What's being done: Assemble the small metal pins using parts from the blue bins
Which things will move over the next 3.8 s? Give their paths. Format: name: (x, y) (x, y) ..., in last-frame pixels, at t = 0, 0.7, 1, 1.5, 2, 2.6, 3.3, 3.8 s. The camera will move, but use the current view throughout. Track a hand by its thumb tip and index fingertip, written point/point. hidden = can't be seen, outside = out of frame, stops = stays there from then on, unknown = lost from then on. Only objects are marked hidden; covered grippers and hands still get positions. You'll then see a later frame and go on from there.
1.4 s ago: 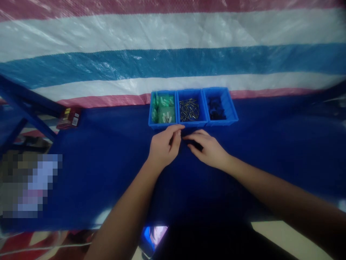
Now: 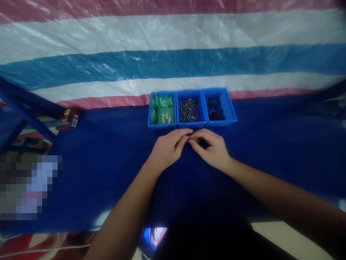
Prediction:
right hand: (192, 141)/(190, 141) (193, 140)/(191, 139) (193, 140)/(191, 137) (193, 140)/(191, 134) (194, 138)/(192, 135) (192, 141)/(192, 135) (193, 141)/(194, 132) (194, 140)/(194, 131)

